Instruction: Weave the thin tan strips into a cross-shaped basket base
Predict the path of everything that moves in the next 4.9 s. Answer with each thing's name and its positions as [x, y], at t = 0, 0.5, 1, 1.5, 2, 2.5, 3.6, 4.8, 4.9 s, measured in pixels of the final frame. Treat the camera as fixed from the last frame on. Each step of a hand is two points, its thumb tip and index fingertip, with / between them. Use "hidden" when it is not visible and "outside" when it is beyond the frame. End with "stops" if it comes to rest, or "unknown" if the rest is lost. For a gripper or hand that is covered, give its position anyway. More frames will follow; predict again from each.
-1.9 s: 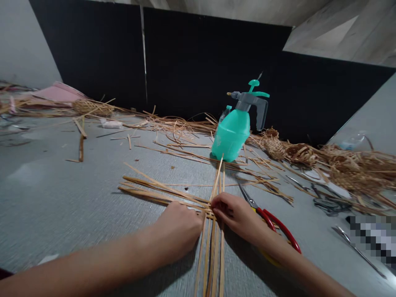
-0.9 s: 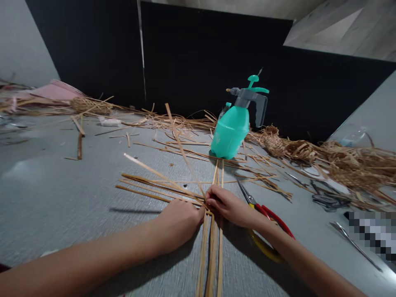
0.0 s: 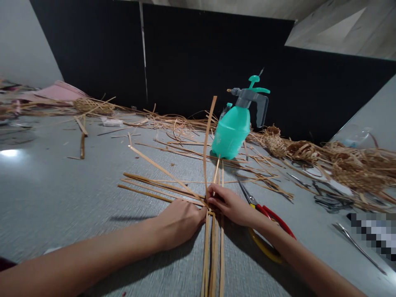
red and yellow handled scissors: [262, 215] [262, 215] [262, 215] [262, 215] [262, 215] [262, 215] [262, 215] [306, 212] [314, 219]
left hand: [198, 216]/[200, 219] [196, 220]/[200, 220] [195, 219]/[197, 222] [198, 208]/[195, 212] [207, 212]/[206, 215] [206, 210]/[207, 216] [204, 209]/[211, 205] [198, 222]/[193, 208] [196, 223]/[191, 208]
right hand: [209, 201]/[211, 203] [209, 206]/[208, 203] [212, 210]/[208, 213] [214, 212]/[207, 215] [222, 218]/[212, 218] [223, 215]/[216, 216] [230, 216]/[225, 209] [306, 231]/[312, 221] [319, 238]/[326, 232]

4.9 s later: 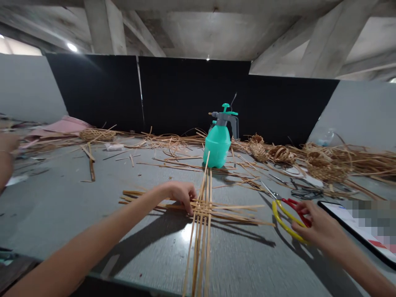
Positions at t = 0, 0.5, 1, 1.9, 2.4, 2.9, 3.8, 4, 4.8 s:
cross-shaped woven base of tan strips: [202, 210] [207, 170] [208, 144] [199, 195] stops
red and yellow handled scissors: [285, 206] [286, 216] stops
left hand: [193, 218]/[188, 207] [203, 187]/[196, 179] [217, 155]/[208, 149] [196, 198]/[198, 199] unknown
right hand: [291, 221]/[294, 216] [257, 198]/[254, 203] [224, 153]/[225, 153] [220, 201]/[216, 192] [251, 219]/[247, 202] [251, 210]/[247, 193] [203, 192]/[197, 186] stops

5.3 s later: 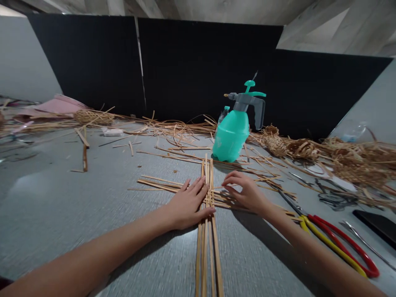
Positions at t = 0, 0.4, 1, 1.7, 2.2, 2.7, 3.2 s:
left hand: [215, 209]/[211, 187] [201, 200]/[206, 208] [206, 202]/[209, 208] [191, 197]/[198, 186] [200, 205]/[206, 191] [201, 208]/[206, 191] [208, 221]/[213, 196]
right hand: [224, 186]/[221, 189] [215, 206]/[209, 203] [215, 201]/[213, 209] [247, 204]/[241, 196] [241, 199]/[241, 201] [232, 197]/[224, 198] [264, 185]/[257, 184]

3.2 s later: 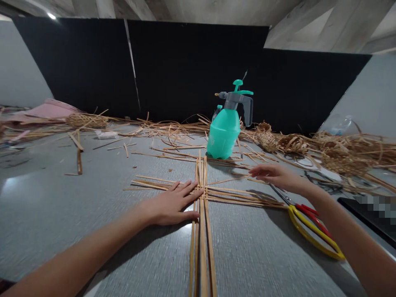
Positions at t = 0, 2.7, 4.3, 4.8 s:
single thin tan strip: hidden [288, 184] [206, 189] [205, 190]
left hand: [201, 215]/[206, 191] [206, 188]/[210, 193] [208, 192]/[216, 195] [209, 198]/[216, 196]
right hand: [254, 179]/[248, 178] [292, 217]/[295, 223] [238, 199]/[236, 202] [239, 192]/[237, 194]

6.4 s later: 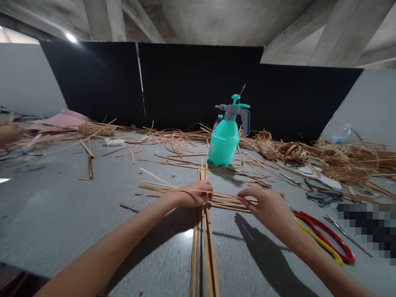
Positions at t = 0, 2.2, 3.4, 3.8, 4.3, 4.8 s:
single thin tan strip: [207, 192] [204, 208] hidden [195, 247] [198, 236] [195, 218]
right hand: [240, 200]/[237, 202] [207, 218]/[204, 212] unknown

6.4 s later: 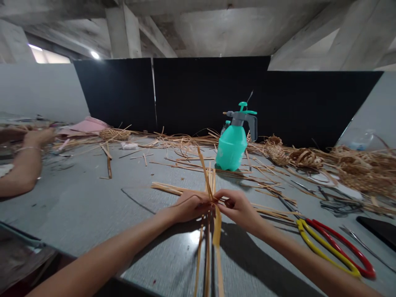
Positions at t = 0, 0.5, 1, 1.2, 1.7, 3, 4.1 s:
single thin tan strip: [207, 200] [211, 207] [214, 215] [216, 218] [201, 218] [206, 219] [208, 211]
left hand: [212, 207]/[213, 211] [212, 206]/[213, 210] [213, 202]/[213, 206] [214, 204]/[214, 207] [213, 210]/[215, 213] [205, 221]/[216, 217] [207, 210]/[214, 213]
right hand: [213, 204]/[211, 206] [237, 191]/[230, 189] unknown

